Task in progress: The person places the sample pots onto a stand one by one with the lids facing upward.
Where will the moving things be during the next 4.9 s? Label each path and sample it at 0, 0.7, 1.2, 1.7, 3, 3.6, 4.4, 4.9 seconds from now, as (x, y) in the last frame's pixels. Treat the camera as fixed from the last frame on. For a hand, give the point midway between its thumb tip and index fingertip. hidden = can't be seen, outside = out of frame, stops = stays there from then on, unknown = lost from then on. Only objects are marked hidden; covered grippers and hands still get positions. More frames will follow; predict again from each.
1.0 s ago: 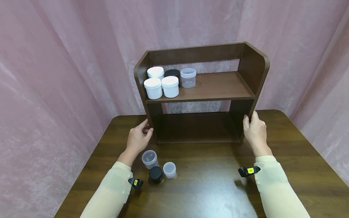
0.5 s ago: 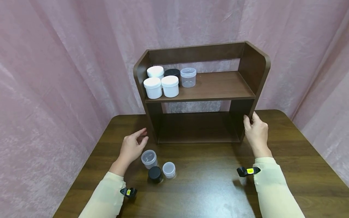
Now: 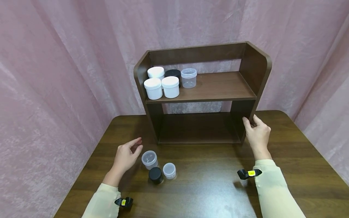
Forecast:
large clear plastic pot: (150, 160) (150, 160) (150, 160) (150, 160) (155, 149) (166, 139) (183, 122) (188, 102)
left hand: (141, 142) (146, 156) (150, 159) (150, 159) (153, 148) (164, 139) (181, 120) (187, 99)

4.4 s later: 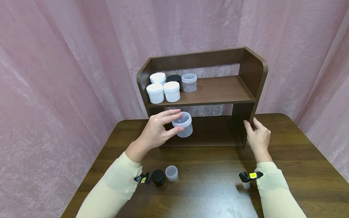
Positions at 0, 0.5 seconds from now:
large clear plastic pot: (183, 124) (188, 105)
left hand: (181, 122) (187, 103)

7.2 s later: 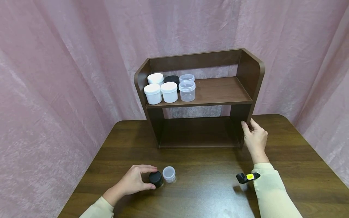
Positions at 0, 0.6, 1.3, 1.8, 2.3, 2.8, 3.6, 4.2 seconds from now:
small black pot: (156, 179) (155, 177) (154, 164) (155, 160) (156, 158) (159, 151) (177, 140) (196, 123)
left hand: (155, 178) (155, 176) (155, 163) (155, 159) (156, 157) (158, 149) (175, 139) (193, 121)

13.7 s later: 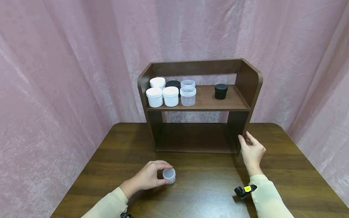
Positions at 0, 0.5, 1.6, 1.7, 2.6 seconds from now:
small clear plastic pot: (169, 176) (184, 161) (207, 133) (208, 130) (216, 103)
left hand: (170, 174) (182, 160) (204, 130) (206, 127) (214, 100)

